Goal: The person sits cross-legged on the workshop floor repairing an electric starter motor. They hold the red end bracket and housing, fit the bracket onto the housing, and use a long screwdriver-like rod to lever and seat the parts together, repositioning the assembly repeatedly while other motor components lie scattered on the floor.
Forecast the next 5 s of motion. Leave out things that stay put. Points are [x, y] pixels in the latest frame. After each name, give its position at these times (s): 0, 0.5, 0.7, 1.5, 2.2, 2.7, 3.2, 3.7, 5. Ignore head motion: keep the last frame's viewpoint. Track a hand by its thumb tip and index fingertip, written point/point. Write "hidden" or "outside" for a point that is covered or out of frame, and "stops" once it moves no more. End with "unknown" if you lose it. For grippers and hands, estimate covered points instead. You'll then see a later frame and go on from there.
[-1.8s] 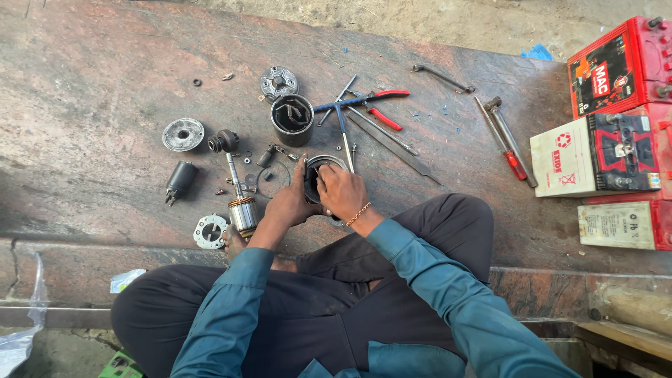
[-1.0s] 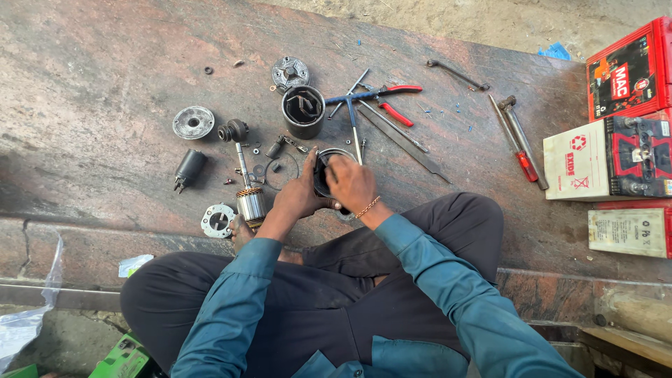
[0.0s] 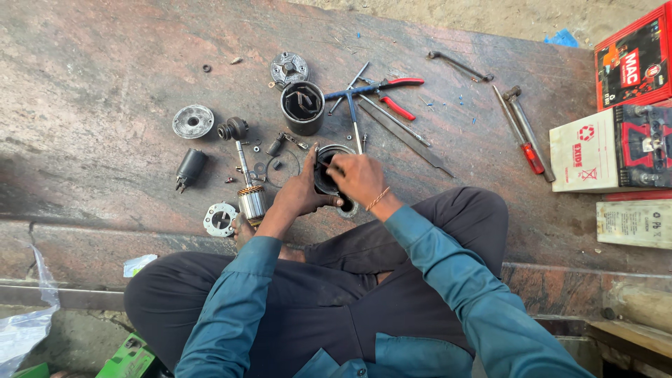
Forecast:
small red-handled tool: [326, 165] [326, 165] [327, 166] [326, 169] [330, 163] [325, 170] [324, 175] [322, 178] [369, 172]
left hand: [340, 205]/[309, 143] [340, 204]/[309, 142] [339, 204]/[308, 144] [340, 205]/[309, 142] [339, 206]/[307, 144] [340, 205]/[309, 143] [340, 206]/[309, 143] [340, 205]/[309, 142] [360, 206]/[311, 169]
right hand: [328, 170]/[334, 164] [329, 169]/[337, 164] [328, 168]/[336, 165] [330, 172]/[339, 167] [330, 171]/[341, 168] [327, 174]/[335, 173] [325, 178]/[333, 176] [328, 174]/[335, 178] [375, 178]/[370, 164]

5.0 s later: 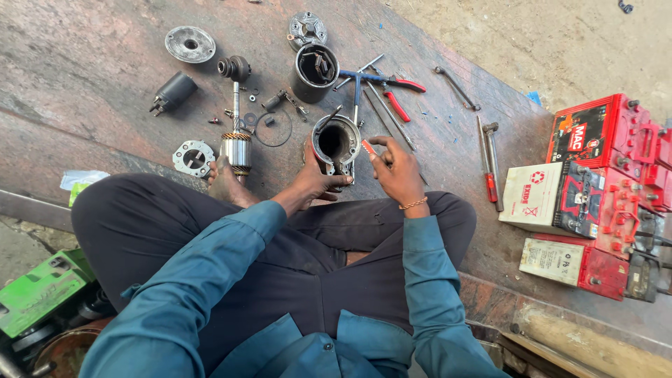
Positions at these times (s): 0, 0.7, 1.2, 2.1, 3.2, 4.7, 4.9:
red and silver end bracket with long bolt: [336, 144] [351, 156] stops
small red-handled tool: [370, 150] [379, 164] hidden hidden [368, 166] [371, 162] [373, 164]
left hand: [350, 181]/[308, 133] [351, 195]/[332, 133] [349, 196]/[331, 132] [350, 194]/[334, 131] [347, 194]/[328, 129] [349, 190]/[325, 127] [350, 188]/[325, 128]
right hand: [374, 157]/[373, 143] [379, 162]/[373, 152] [384, 165]/[376, 152] [381, 163]/[379, 156] [373, 166]/[373, 159] [370, 163]/[372, 154] [370, 162]/[372, 153]

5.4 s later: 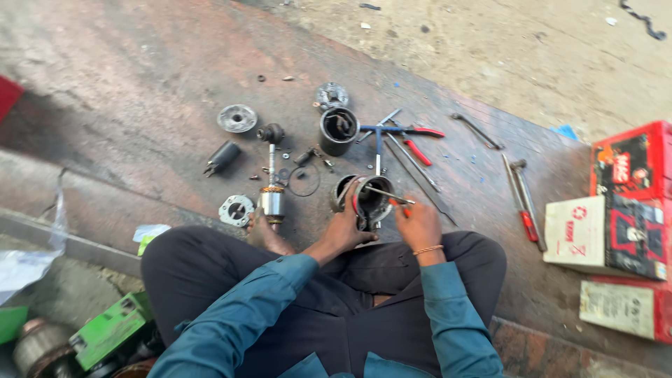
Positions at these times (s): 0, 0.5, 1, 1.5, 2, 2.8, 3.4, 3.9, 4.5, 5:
small red-handled tool: [400, 206] [392, 209] [391, 210] [385, 212] [384, 217] [388, 213] [392, 213] [387, 215] stops
right hand: [394, 210]/[396, 203] [394, 211]/[396, 203] [393, 210]/[394, 203] [387, 212]/[391, 207] [384, 221]/[386, 214] [383, 216]/[388, 211] [384, 214]/[391, 210] [383, 215]/[386, 210] stops

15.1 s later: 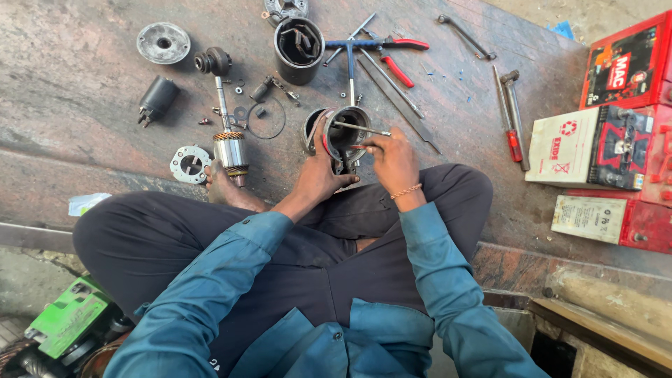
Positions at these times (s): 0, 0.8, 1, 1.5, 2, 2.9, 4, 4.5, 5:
red and silver end bracket with long bolt: [345, 133] [347, 133] [346, 133] [350, 135] [355, 140] stops
small red-handled tool: [359, 147] [364, 144] [352, 155] [372, 139] [369, 150] [364, 157] hidden hidden [361, 166]
left hand: [355, 180]/[314, 118] [355, 180]/[314, 116] [355, 180]/[314, 116] [354, 181]/[324, 115] [348, 184]/[339, 116] [347, 186]/[336, 116] [343, 185]/[344, 121] stops
right hand: [371, 150]/[365, 143] [372, 147]/[368, 141] [363, 154]/[355, 148] [370, 141]/[375, 133] [367, 152]/[376, 142] [365, 153]/[370, 147] [368, 154]/[375, 151] [369, 160]/[379, 163] [371, 157]/[379, 157]

